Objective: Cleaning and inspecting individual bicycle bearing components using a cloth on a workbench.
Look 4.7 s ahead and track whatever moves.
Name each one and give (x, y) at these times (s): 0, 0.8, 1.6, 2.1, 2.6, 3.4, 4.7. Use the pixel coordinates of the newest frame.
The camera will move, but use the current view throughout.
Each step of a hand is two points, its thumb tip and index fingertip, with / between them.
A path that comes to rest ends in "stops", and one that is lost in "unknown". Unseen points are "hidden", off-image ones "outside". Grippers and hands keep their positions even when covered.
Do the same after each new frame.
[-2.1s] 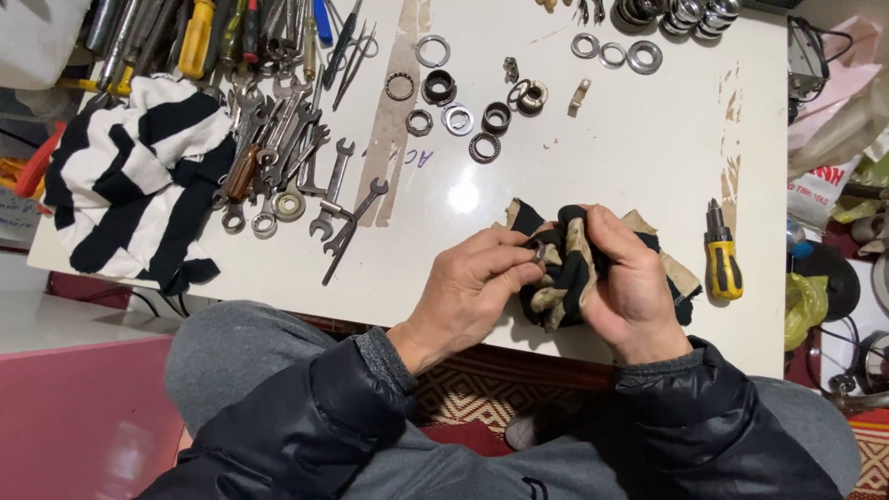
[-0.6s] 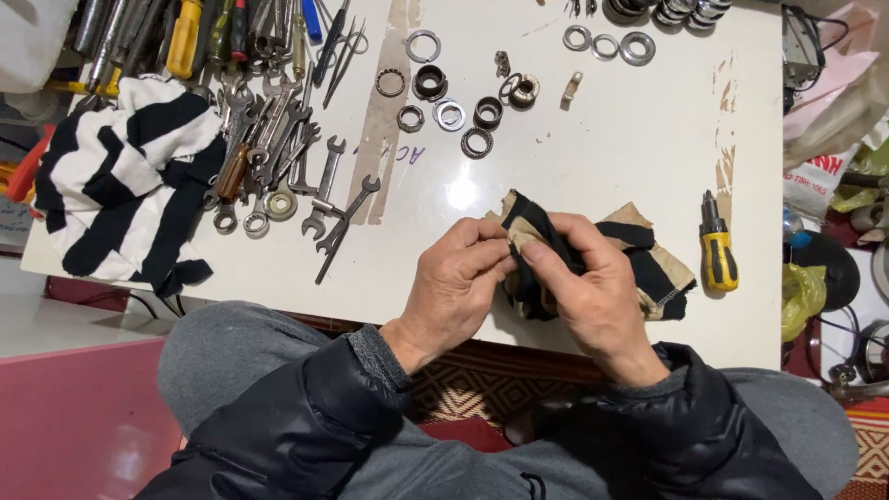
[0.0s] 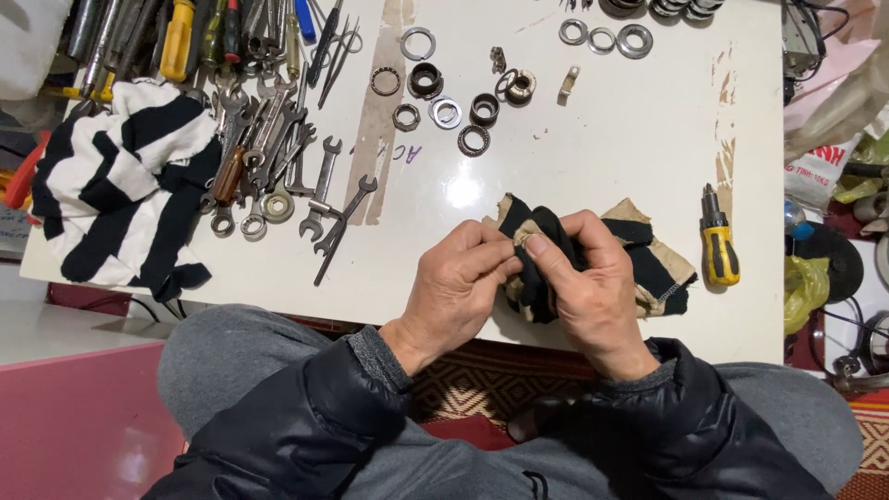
left hand: (516, 253)/(526, 255) (515, 261)/(535, 261) (526, 268)/(527, 255) (529, 267)/(532, 265) (531, 264)/(528, 265) (528, 255)/(521, 265) (527, 262)/(512, 221)
right hand: (538, 236)/(541, 244) (549, 225)/(550, 238) (542, 229)/(544, 233) (543, 235)/(537, 244) (543, 240)/(542, 238) (546, 232)/(538, 235) (528, 246)/(523, 238)

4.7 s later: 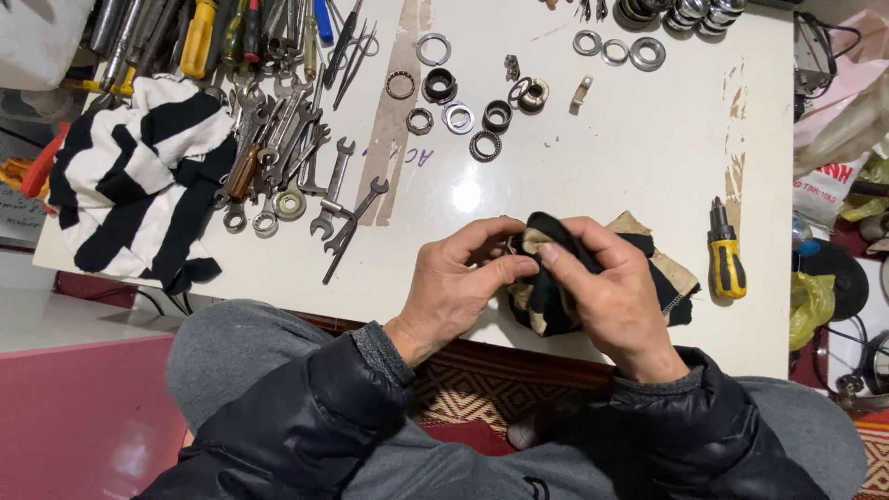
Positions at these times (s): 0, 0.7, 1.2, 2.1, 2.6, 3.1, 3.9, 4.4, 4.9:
black and beige striped cloth: (569, 267) (579, 269) (571, 271) (577, 270) (589, 267) (591, 264) (570, 269) stops
small metal bearing ring: (511, 246) (522, 245) (520, 241) (530, 257) (527, 264) (526, 263) (521, 254) (531, 247) (531, 253)
left hand: (536, 266)/(521, 226) (537, 270)/(528, 225) (526, 264)/(515, 224) (524, 247)/(523, 252) (523, 248)/(521, 276) (519, 246)/(522, 279) (532, 264)/(521, 258) (527, 250)/(532, 250) (533, 268)/(527, 251)
right hand: (538, 251)/(533, 243) (542, 266)/(536, 251) (524, 265)/(523, 243) (526, 261)/(523, 231) (528, 266)/(527, 251) (531, 268)/(521, 259) (526, 267)/(534, 253) (538, 258)/(535, 236) (535, 265)/(535, 250)

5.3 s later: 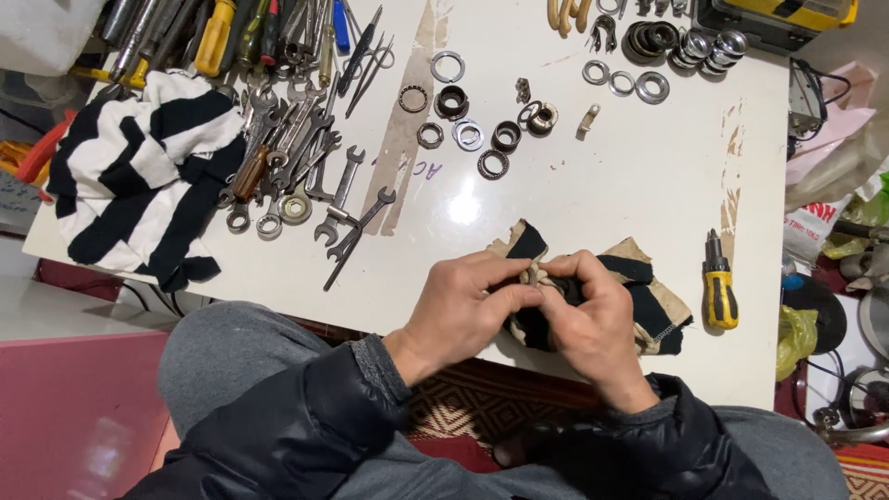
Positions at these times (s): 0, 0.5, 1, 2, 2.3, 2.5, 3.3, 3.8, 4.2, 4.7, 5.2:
left hand: (540, 293)/(532, 262) (537, 288)/(526, 269) (537, 274)/(530, 253) (541, 289)/(528, 266) (534, 289)/(520, 270) (541, 294)/(536, 257) (534, 279)/(528, 268) (546, 282)/(537, 262) (542, 290)/(533, 258) stops
right hand: (538, 291)/(543, 274) (531, 283)/(543, 268) (541, 270)/(543, 255) (532, 285)/(549, 265) (540, 284)/(543, 266) (548, 279)/(547, 256) (537, 274)/(539, 266) (545, 272)/(551, 256) (548, 285)/(546, 266) (544, 285)/(543, 270) (540, 279)/(541, 264)

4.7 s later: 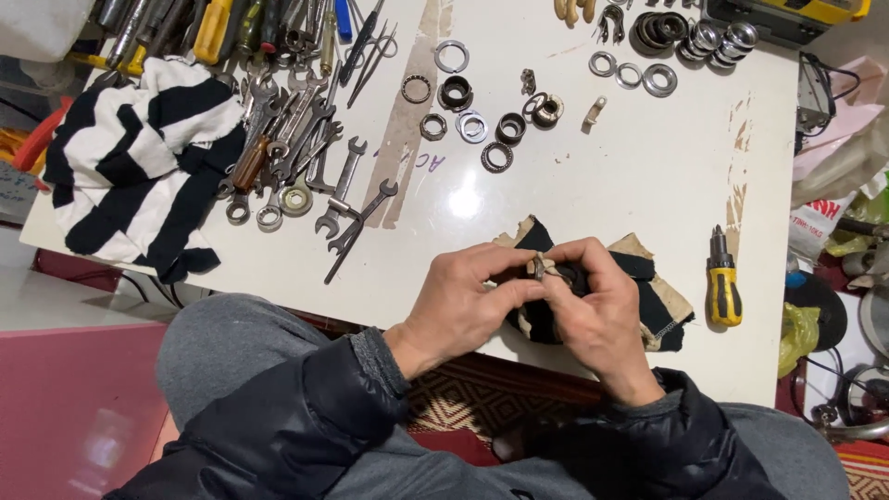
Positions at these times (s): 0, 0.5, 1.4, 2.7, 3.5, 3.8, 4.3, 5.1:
black and beige striped cloth: (579, 282) (577, 281) (576, 277) (565, 296) (564, 291) (567, 295) (564, 308) (570, 302)
small metal bearing ring: (539, 267) (539, 265) (528, 247) (524, 251) (528, 252) (523, 249) (527, 257) (532, 270)
left hand: (546, 287)/(539, 256) (543, 281)/(536, 257) (523, 255)/(526, 219) (536, 268)/(528, 232) (535, 268)/(523, 229) (534, 266)/(515, 213) (544, 277)/(551, 243) (527, 252)/(531, 270)
right hand: (547, 280)/(546, 264) (544, 274)/(545, 259) (577, 246)/(585, 223) (567, 264)/(558, 245) (565, 255)/(562, 228) (551, 270)/(548, 244) (561, 273)/(550, 265) (540, 272)/(534, 255)

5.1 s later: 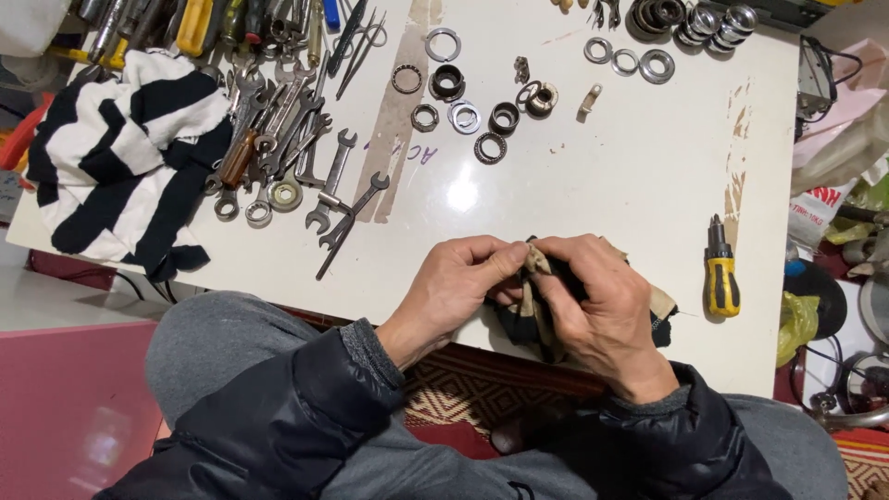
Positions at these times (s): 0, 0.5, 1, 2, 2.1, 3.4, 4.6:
left hand: (522, 245)/(526, 263) (517, 240)/(525, 275) (534, 271)/(525, 245) (533, 276)/(531, 254) (535, 279)/(531, 249) (519, 246)/(520, 263) (535, 281)/(524, 260)
right hand: (535, 265)/(528, 247) (532, 261)/(529, 256) (538, 257)/(542, 251) (538, 263)/(537, 251) (543, 262)/(547, 245) (535, 269)/(520, 265) (539, 268)/(544, 254)

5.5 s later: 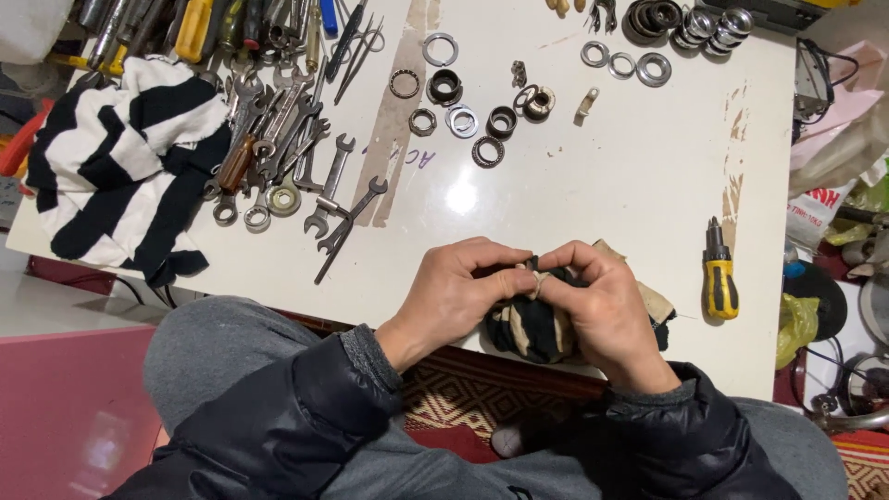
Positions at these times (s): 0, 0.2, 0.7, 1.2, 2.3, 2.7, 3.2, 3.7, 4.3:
black and beige striped cloth: (558, 308) (557, 308) (563, 296) (564, 299) (562, 297) (562, 300) (567, 285) (565, 285) (556, 275)
small metal bearing ring: (533, 265) (535, 267) (521, 262) (526, 265) (528, 268) (529, 269) (512, 241) (513, 242) (503, 229)
left hand: (536, 278)/(530, 259) (536, 282)/(534, 254) (518, 247)/(522, 253) (524, 273)/(520, 260) (528, 280)/(523, 260) (530, 288)/(526, 263) (495, 216)/(512, 249) (497, 214)/(515, 250) (497, 227)/(504, 219)
right hand: (533, 287)/(532, 268) (537, 283)/(541, 268) (535, 276)/(538, 229) (538, 282)/(533, 266) (543, 282)/(542, 266) (543, 286)/(540, 269) (576, 255)/(585, 229) (574, 246)/(590, 225) (534, 262)/(537, 208)

